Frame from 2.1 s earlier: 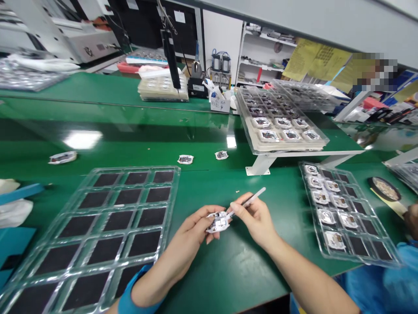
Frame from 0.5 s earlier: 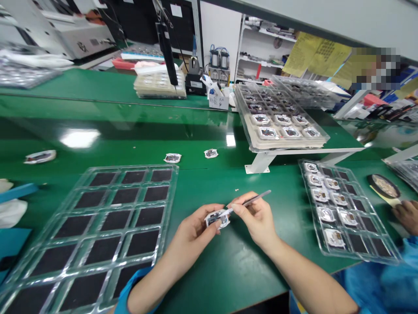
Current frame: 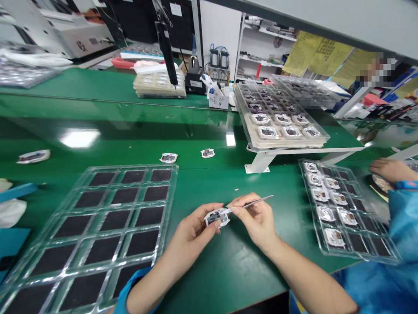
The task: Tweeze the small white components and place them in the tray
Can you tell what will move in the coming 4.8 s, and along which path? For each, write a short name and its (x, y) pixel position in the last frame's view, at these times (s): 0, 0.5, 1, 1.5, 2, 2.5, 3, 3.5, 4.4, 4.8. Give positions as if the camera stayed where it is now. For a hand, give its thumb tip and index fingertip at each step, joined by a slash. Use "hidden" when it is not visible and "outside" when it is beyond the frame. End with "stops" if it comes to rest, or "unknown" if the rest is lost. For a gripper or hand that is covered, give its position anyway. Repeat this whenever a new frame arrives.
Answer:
metal tweezers: (250, 204) (249, 206) (249, 206) (245, 203) (245, 203) (245, 203) (243, 212) (243, 206) (245, 206) (250, 205)
small white component: (218, 217) (217, 218) (218, 218) (219, 220) (220, 219) (219, 219) (215, 221) (216, 218) (218, 219) (171, 194)
left hand: (225, 222)/(225, 208) (222, 215)/(223, 207) (216, 208)/(221, 208) (217, 212)/(223, 212) (218, 218)/(225, 211) (216, 216)/(224, 212) (215, 216)/(220, 213) (216, 221)/(222, 212) (217, 214)/(223, 210) (166, 186)/(174, 181)
right hand: (234, 208)/(235, 208) (231, 211)/(233, 210) (232, 208)/(234, 207) (229, 207)/(231, 207) (229, 205)/(231, 206) (229, 206)/(231, 207) (224, 215)/(225, 216) (227, 209)/(229, 209) (230, 208)/(232, 209) (240, 204)/(240, 203)

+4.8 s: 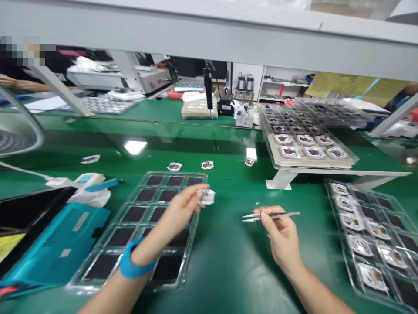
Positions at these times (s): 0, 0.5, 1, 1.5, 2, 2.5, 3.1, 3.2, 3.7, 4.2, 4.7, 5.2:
metal tweezers: (271, 216) (269, 217) (268, 212) (273, 210) (266, 213) (268, 214) (266, 214) (268, 213) (265, 211) (263, 213) (267, 212) (268, 215)
small white component: (206, 197) (155, 178) stops
small white component: (208, 165) (208, 165) (203, 163) (237, 199) (245, 218) (239, 221) (239, 221) (240, 222) (240, 220) (243, 222) stops
left hand: (200, 191)/(205, 187) (157, 175)/(154, 170) (203, 159)/(200, 156) (238, 207)/(237, 192) (244, 224)/(246, 208) (243, 224)/(245, 212) (241, 221)/(245, 214) (240, 219)/(244, 214) (235, 222)/(243, 214) (236, 225)/(246, 217) (237, 220)/(244, 217) (239, 219)/(245, 216)
right hand: (261, 214)/(261, 213) (258, 216)/(258, 215) (259, 210)/(258, 210) (263, 208)/(264, 205) (251, 214)/(252, 214) (255, 214)/(256, 213) (255, 212)/(255, 215) (256, 211)/(258, 214) (256, 207)/(257, 210) (254, 209)/(255, 211) (254, 212)/(257, 213) (254, 215)/(257, 216)

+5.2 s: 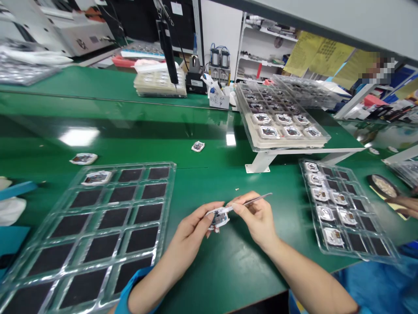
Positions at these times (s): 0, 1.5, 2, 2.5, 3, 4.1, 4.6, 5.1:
metal tweezers: (248, 203) (249, 204) (248, 210) (249, 207) (245, 221) (246, 201) stops
left hand: (217, 211)/(224, 207) (221, 217)/(227, 209) (223, 212)/(223, 209) (219, 210)/(225, 211) (218, 209)/(224, 210) (219, 215)/(226, 212) (218, 216)/(226, 212) (221, 221)/(227, 211)
right hand: (233, 205)/(236, 206) (232, 205)/(234, 207) (229, 211)/(231, 213) (232, 209)/(233, 210) (223, 222)/(223, 225) (229, 203)/(232, 204) stops

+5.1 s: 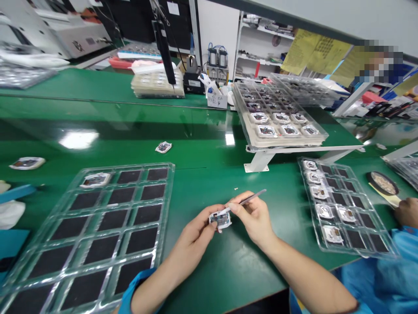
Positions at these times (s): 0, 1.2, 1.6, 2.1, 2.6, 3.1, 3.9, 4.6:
small white component: (221, 219) (220, 221) (220, 221) (135, 189) (87, 198) (84, 199) (75, 201) (75, 201)
small white component: (163, 147) (163, 147) (163, 147) (163, 147) (163, 147) (125, 139) (222, 221) (217, 218)
left hand: (220, 221)/(225, 211) (217, 221)/(225, 213) (217, 219)/(225, 212) (120, 185)/(130, 178) (79, 183)/(74, 187) (152, 148)/(141, 147) (227, 219)/(224, 212) (221, 212)/(223, 207)
right hand: (229, 204)/(232, 204) (227, 206)/(231, 206) (227, 206)/(231, 207) (235, 210)/(236, 209) (232, 209)/(232, 208) (234, 201)/(234, 201) (230, 205)/(231, 204) (229, 208)/(228, 208)

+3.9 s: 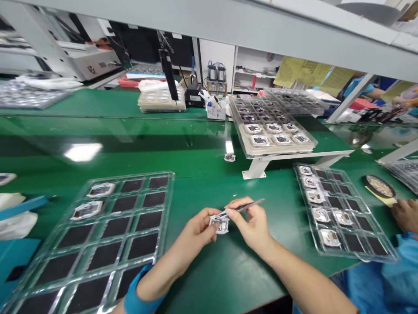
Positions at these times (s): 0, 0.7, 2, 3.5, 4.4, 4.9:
left hand: (226, 224)/(223, 218) (220, 217)/(222, 212) (221, 222)/(223, 214) (216, 213)/(222, 214) (219, 224)/(224, 216) (218, 224)/(224, 215)

